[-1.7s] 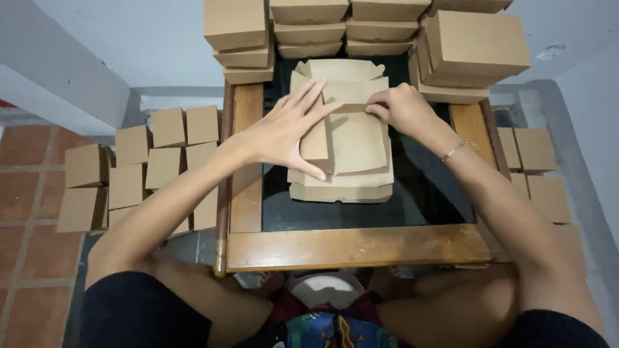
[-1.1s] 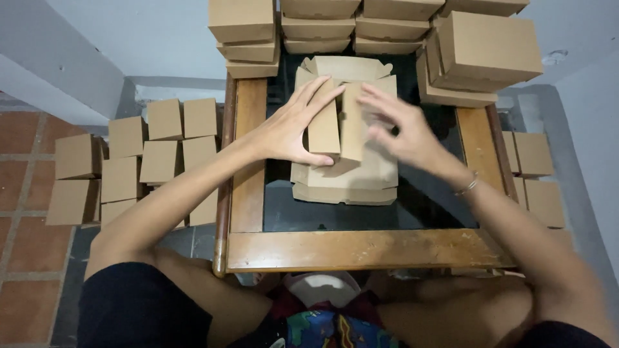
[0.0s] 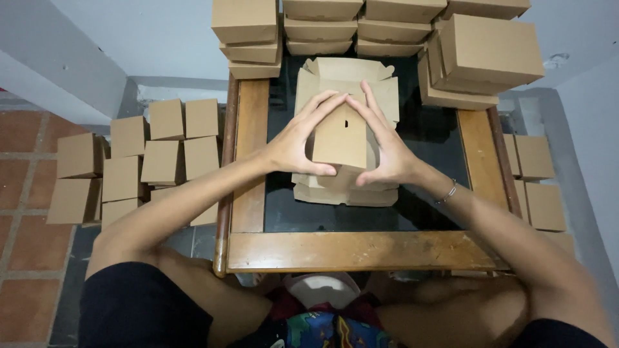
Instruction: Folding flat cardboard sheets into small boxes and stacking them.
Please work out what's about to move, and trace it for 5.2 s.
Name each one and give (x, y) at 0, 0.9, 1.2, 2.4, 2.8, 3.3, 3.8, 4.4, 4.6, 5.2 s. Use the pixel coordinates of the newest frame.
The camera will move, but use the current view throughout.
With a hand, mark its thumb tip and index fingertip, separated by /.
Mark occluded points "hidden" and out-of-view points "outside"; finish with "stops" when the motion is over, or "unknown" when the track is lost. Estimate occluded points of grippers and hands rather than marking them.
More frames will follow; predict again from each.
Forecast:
small brown cardboard box: (340, 138) (358, 127) (357, 126) (346, 143) (349, 93) (358, 99) (356, 115) (350, 127) stops
left hand: (338, 178)/(348, 96) (348, 158)/(351, 117) (351, 160)/(353, 119) (334, 110)/(330, 99) (323, 110)/(309, 73) (333, 125)/(314, 72) (330, 144)/(333, 120) (333, 168)/(329, 89) (334, 164)/(321, 82) (331, 170)/(310, 82)
right hand: (354, 193)/(347, 97) (387, 157)/(372, 81) (377, 171)/(367, 86) (367, 183)/(350, 96) (392, 92)/(392, 62) (368, 125)/(400, 64) (373, 140)/(378, 111) (334, 161)/(320, 136) (322, 161)/(306, 137) (319, 164)/(312, 118)

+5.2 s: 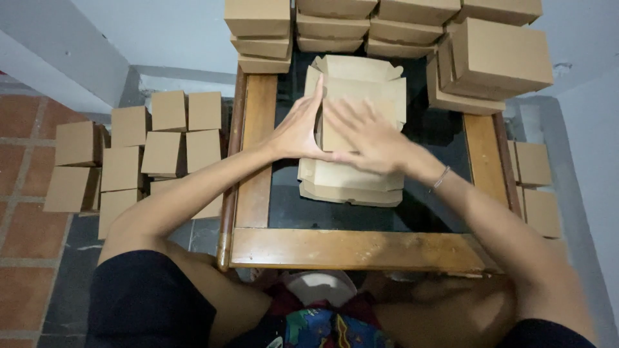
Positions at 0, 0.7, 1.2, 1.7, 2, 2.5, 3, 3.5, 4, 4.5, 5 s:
small brown cardboard box: (358, 126) (357, 125) (358, 128) (380, 128) (469, 83) (533, 34) (543, 13) stops
flat die-cut cardboard sheet: (348, 172) (348, 172) (348, 172) (348, 172) (348, 172) (348, 172) (348, 172) (356, 127) (357, 126) (359, 126) (361, 132)
left hand: (338, 166)/(321, 77) (338, 163)/(344, 100) (353, 159)/(340, 102) (366, 160)/(342, 98) (441, 122)/(412, 61) (510, 42)/(470, 11) (514, 37)/(470, 1) (369, 101)/(362, 57) (358, 86)/(356, 58) (345, 75)/(354, 60) (346, 83)/(359, 68)
right hand: (328, 160)/(321, 113) (359, 111)/(361, 88) (382, 125)/(397, 94) (390, 165)/(405, 122) (475, 122)/(513, 84) (501, 83)/(590, 29) (505, 72)/(600, 5) (390, 117)/(388, 100) (362, 70)/(363, 52) (364, 75)/(366, 53) (367, 80)/(368, 60)

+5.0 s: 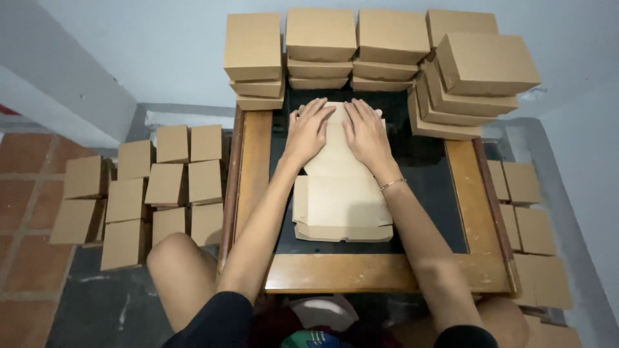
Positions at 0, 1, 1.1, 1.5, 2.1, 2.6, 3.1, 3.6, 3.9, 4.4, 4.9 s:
flat die-cut cardboard sheet: (339, 168) (338, 174) (338, 174) (339, 177) (338, 181) stops
left hand: (325, 123)/(337, 110) (310, 118)/(311, 95) (316, 119)/(316, 97) (314, 121)/(321, 118) (312, 140)/(318, 131) (350, 159)/(352, 139) (346, 159)/(332, 133) (340, 153)/(317, 128) (338, 154)/(321, 129) (336, 152)/(310, 131) (330, 153)/(302, 131)
right hand: (344, 121)/(345, 103) (357, 123)/(353, 106) (356, 123)/(353, 108) (359, 126)/(351, 126) (335, 155)/(344, 139) (346, 148)/(357, 140) (348, 150)/(349, 134) (347, 144)/(356, 133) (341, 148)/(348, 132) stops

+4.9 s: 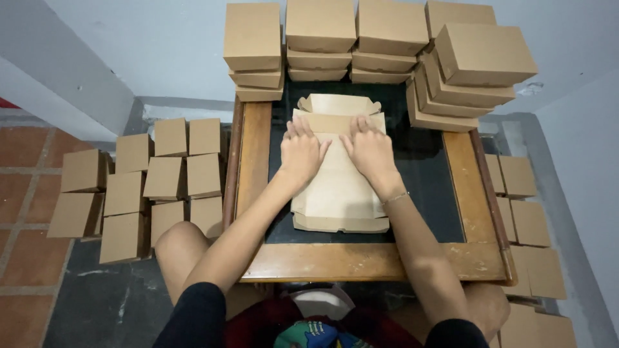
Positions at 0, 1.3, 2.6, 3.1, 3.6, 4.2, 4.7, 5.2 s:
flat die-cut cardboard sheet: (339, 170) (339, 168) (339, 153) (339, 163) (337, 164) (332, 162) (335, 162) (338, 163)
left hand: (331, 142)/(303, 121) (340, 131)/(340, 115) (340, 107)/(355, 105) (338, 149)/(339, 147) (346, 161)/(345, 142) (319, 143)/(324, 131) (312, 143)/(317, 129) (338, 158)/(336, 145)
right hand: (341, 137)/(351, 119) (324, 214)/(323, 173) (353, 171)/(357, 155) (352, 179)/(354, 172) (346, 151)/(346, 131) (339, 149)/(340, 131) (351, 153)/(347, 131) (355, 152)/(352, 134)

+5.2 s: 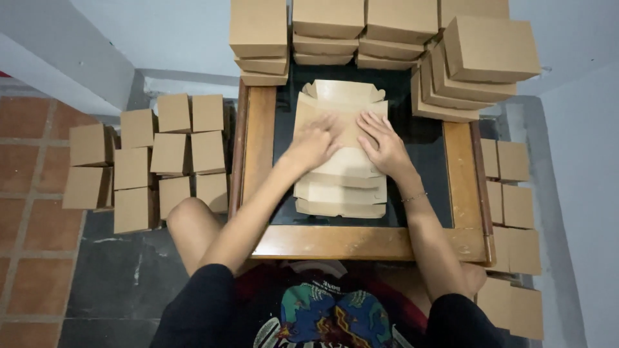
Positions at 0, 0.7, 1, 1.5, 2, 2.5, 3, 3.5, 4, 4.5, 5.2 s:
flat die-cut cardboard sheet: (341, 148) (343, 148) (342, 148) (340, 149) (343, 150) (343, 150) (343, 144) (339, 145) (342, 135) (343, 139) (344, 147)
left hand: (341, 144)/(340, 130) (342, 142)/(336, 113) (354, 144)/(360, 121) (366, 147)/(370, 121) (342, 145)/(340, 119) (345, 147)/(346, 116) (347, 153)/(337, 109) (340, 116)/(343, 106) (342, 99)/(344, 97) (349, 112)/(353, 108) (357, 175)/(354, 137)
right hand: (358, 139)/(356, 120) (364, 136)/(360, 121) (367, 134)/(365, 121) (373, 131)/(369, 120) (374, 132)/(370, 120) (375, 132)/(372, 120) (347, 178)/(346, 169) (331, 168)/(331, 138) (333, 163)/(331, 142) (338, 154)/(337, 145) (384, 123)/(385, 116)

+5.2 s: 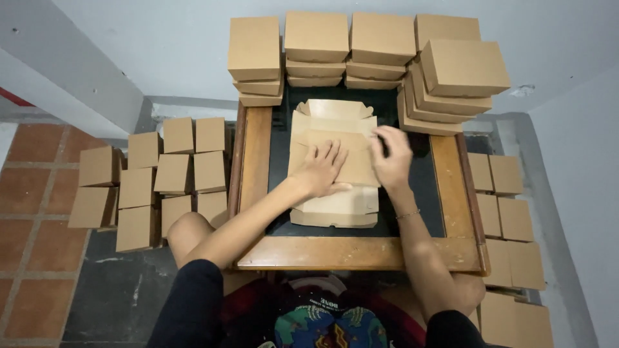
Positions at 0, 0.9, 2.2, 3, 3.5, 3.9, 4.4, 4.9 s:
left hand: (349, 187)/(346, 151) (329, 154)/(317, 132) (339, 161)/(334, 146) (342, 163)/(336, 148) (349, 165)/(345, 147) (330, 150)/(323, 128) (338, 153)/(332, 127) (339, 155)/(335, 130)
right hand: (372, 137)/(373, 130) (346, 154)/(353, 138) (343, 156)/(345, 141) (344, 156)/(347, 141) (359, 147)/(359, 140) (359, 148)/(358, 139) (359, 149)/(359, 139) (366, 143)/(363, 136)

